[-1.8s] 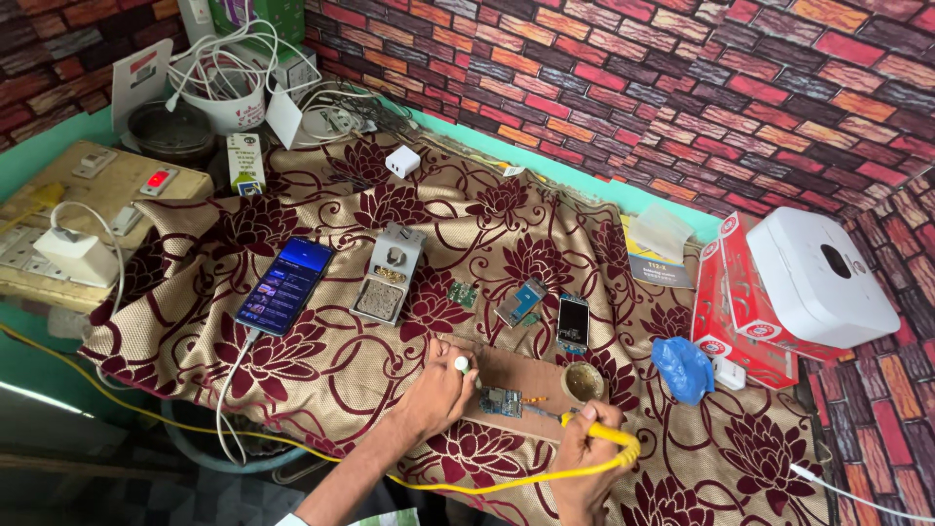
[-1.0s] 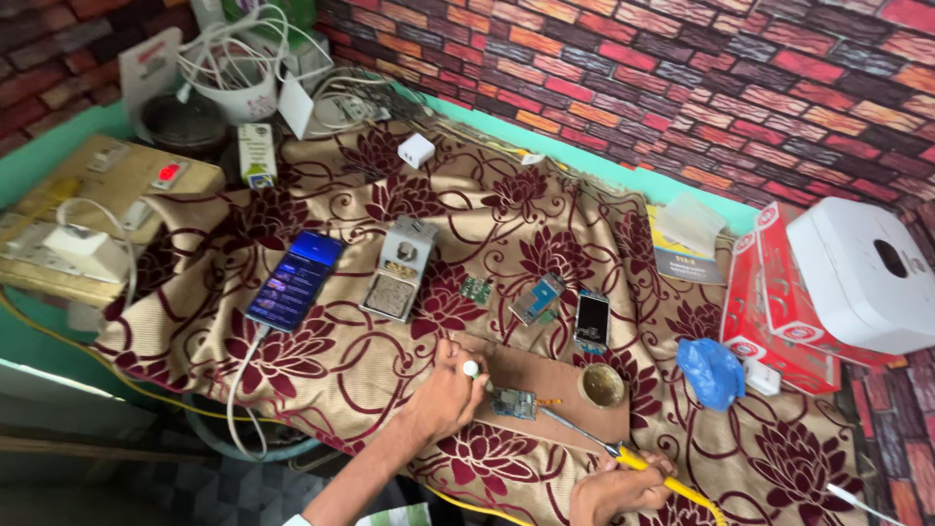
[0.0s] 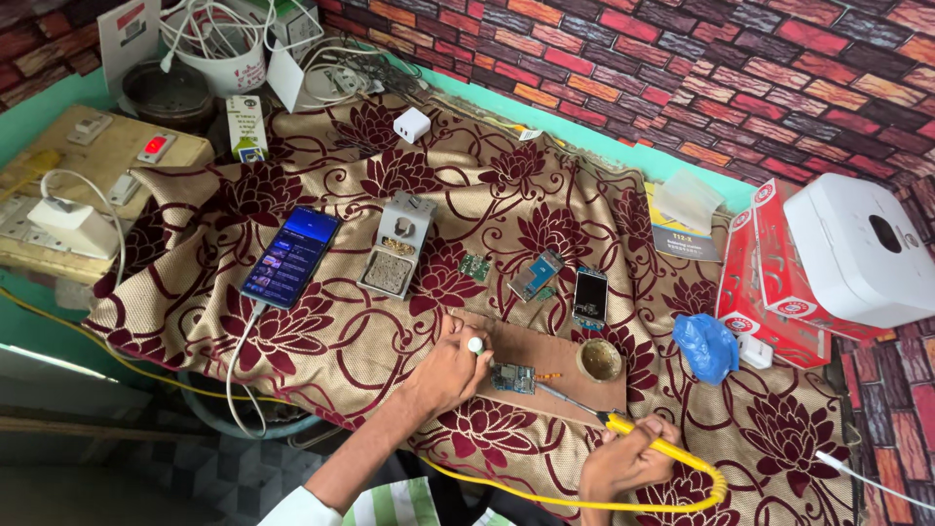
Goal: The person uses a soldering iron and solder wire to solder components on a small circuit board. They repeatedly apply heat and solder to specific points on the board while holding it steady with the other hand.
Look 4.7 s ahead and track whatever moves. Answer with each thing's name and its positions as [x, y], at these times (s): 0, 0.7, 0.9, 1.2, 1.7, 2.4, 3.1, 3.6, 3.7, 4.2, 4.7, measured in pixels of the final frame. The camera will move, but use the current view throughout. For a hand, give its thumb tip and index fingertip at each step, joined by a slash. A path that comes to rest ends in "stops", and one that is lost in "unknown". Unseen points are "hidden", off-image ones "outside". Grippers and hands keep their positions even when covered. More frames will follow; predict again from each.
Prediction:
yellow soldering iron: [621, 425] [604, 395] [605, 393] [606, 385] [596, 382] [664, 437] [630, 427] stops
right hand: [654, 420]/[635, 423] [604, 385]/[606, 388] [604, 384]/[605, 392] [606, 386]/[607, 375] [592, 374]/[599, 387] [712, 463]/[683, 440] [674, 433]/[641, 429] [670, 429]/[639, 424] stops

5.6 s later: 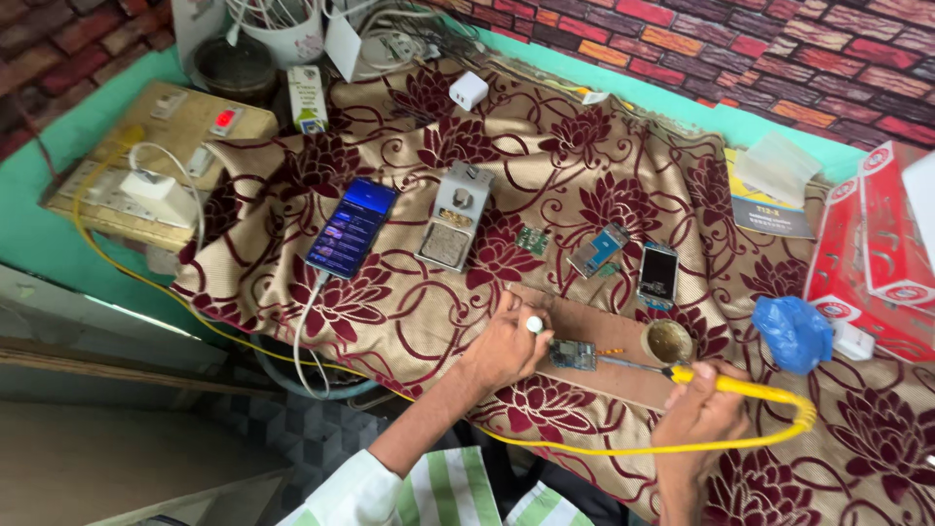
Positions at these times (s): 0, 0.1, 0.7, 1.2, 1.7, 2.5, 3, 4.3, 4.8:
yellow soldering iron: [690, 377] [685, 376] [670, 364] [701, 401] [699, 408] [698, 408] [682, 396] [661, 354] [666, 346]
right hand: [704, 366]/[695, 369] [704, 368]/[691, 367] [674, 357]/[675, 353] [744, 411]/[709, 402] [740, 418]/[709, 410] [739, 415]/[708, 407] [708, 389]/[681, 392] [647, 341]/[652, 340] [649, 332]/[648, 337]

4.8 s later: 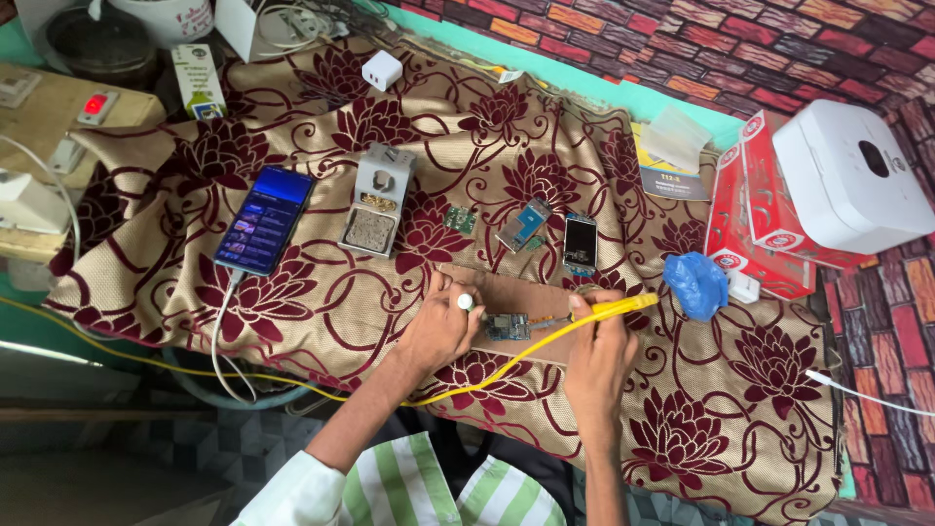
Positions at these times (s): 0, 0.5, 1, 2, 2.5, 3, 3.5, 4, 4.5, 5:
yellow soldering iron: [593, 311] [592, 313] [611, 345] [638, 360] [630, 341] [639, 340] [630, 373] [621, 368] [618, 366] [614, 373]
right hand: [577, 299]/[577, 305] [581, 311]/[588, 299] [606, 336]/[605, 332] [648, 367]/[647, 360] [638, 341]/[638, 337] [648, 340]/[645, 337] [675, 388]/[644, 369] [654, 383]/[629, 370] [653, 377]/[626, 366] [653, 382]/[621, 372]

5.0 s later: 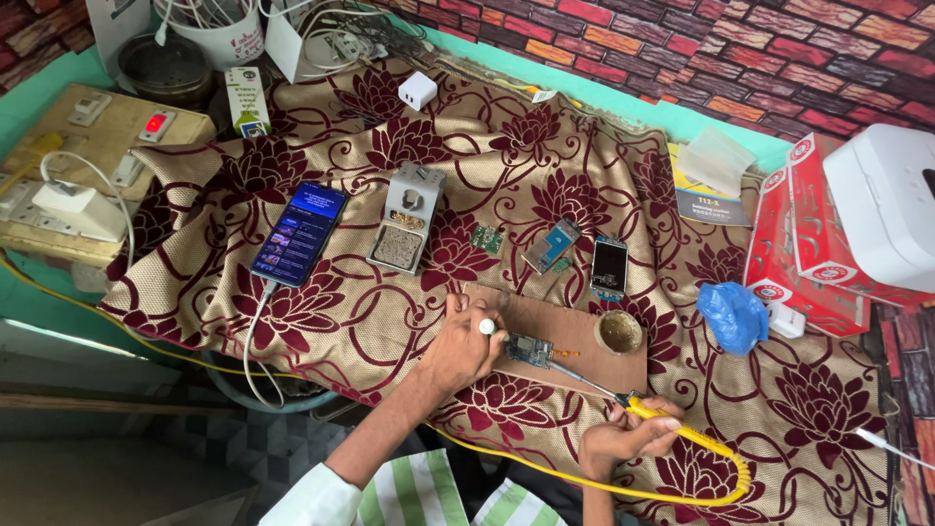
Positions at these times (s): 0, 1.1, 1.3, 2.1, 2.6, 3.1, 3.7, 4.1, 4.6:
yellow soldering iron: [640, 408] [628, 395] [625, 383] [651, 405] [649, 398] [638, 390] [623, 380] [646, 431] [639, 400]
right hand: [682, 421]/[648, 407] [651, 403]/[631, 392] [633, 377]/[625, 371] [688, 418]/[655, 399] [686, 407]/[651, 393] [667, 392]/[639, 383] [611, 369]/[615, 374] [659, 450]/[661, 438] [669, 406]/[649, 401]

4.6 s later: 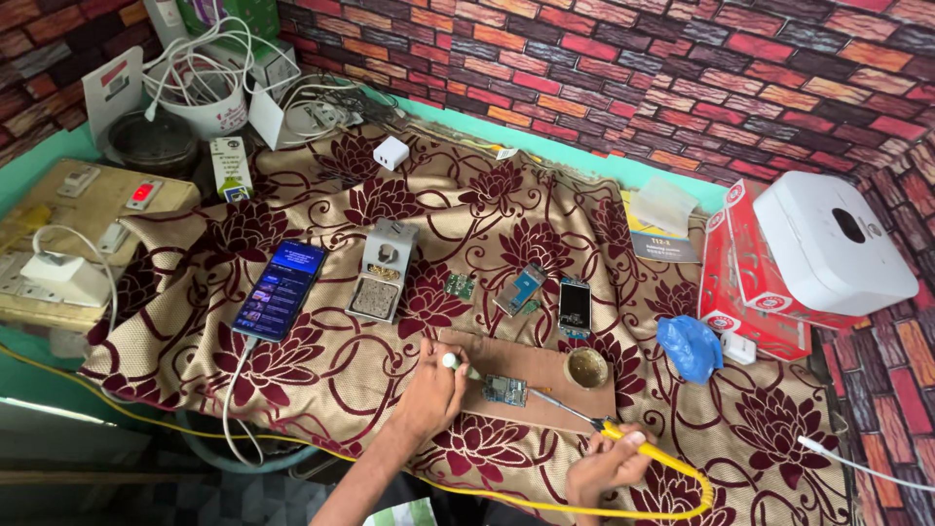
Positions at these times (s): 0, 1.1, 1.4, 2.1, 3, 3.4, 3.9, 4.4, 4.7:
yellow soldering iron: [614, 431] [611, 425] [601, 404] [629, 439] [625, 433] [626, 432] [627, 433] [628, 432] [622, 422]
white-capped hand tool: [451, 361] [459, 369] [461, 371] [461, 369] [463, 369] [466, 366] [471, 372] [469, 367] [473, 379]
left hand: [465, 370]/[462, 366] [474, 374]/[469, 369] [475, 374]/[469, 368] [475, 372]/[469, 366] [477, 372]/[468, 365] [480, 370]/[469, 367] [480, 373]/[471, 369] [481, 370]/[471, 366] [485, 379]/[473, 372]
right hand: [641, 434]/[623, 432] [636, 413]/[618, 418] [599, 396]/[599, 397] [661, 440]/[636, 438] [654, 430]/[639, 432] [658, 429]/[637, 428] [661, 430]/[640, 430] [661, 428]/[640, 427] [651, 408]/[634, 414]

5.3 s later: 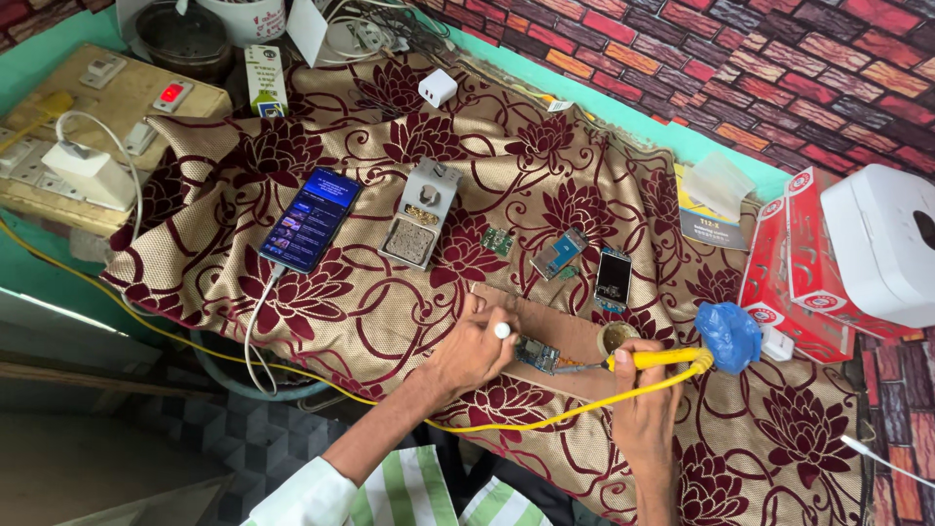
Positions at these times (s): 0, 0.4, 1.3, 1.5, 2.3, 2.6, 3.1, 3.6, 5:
yellow soldering iron: [628, 361] [621, 352] [629, 376] [628, 370] [678, 427] [661, 420] [658, 416] [657, 414] [654, 424]
white-capped hand tool: [503, 332] [527, 353] [510, 332] stops
left hand: [511, 332]/[507, 326] [532, 359]/[531, 341] [521, 338]/[514, 329] stops
right hand: [621, 357]/[621, 358] [609, 350]/[612, 346] [624, 371]/[622, 369] [622, 370]/[626, 361] [715, 442]/[683, 427] [698, 430]/[665, 416] [695, 422]/[666, 412] [692, 412]/[665, 411] [683, 428]/[660, 420]

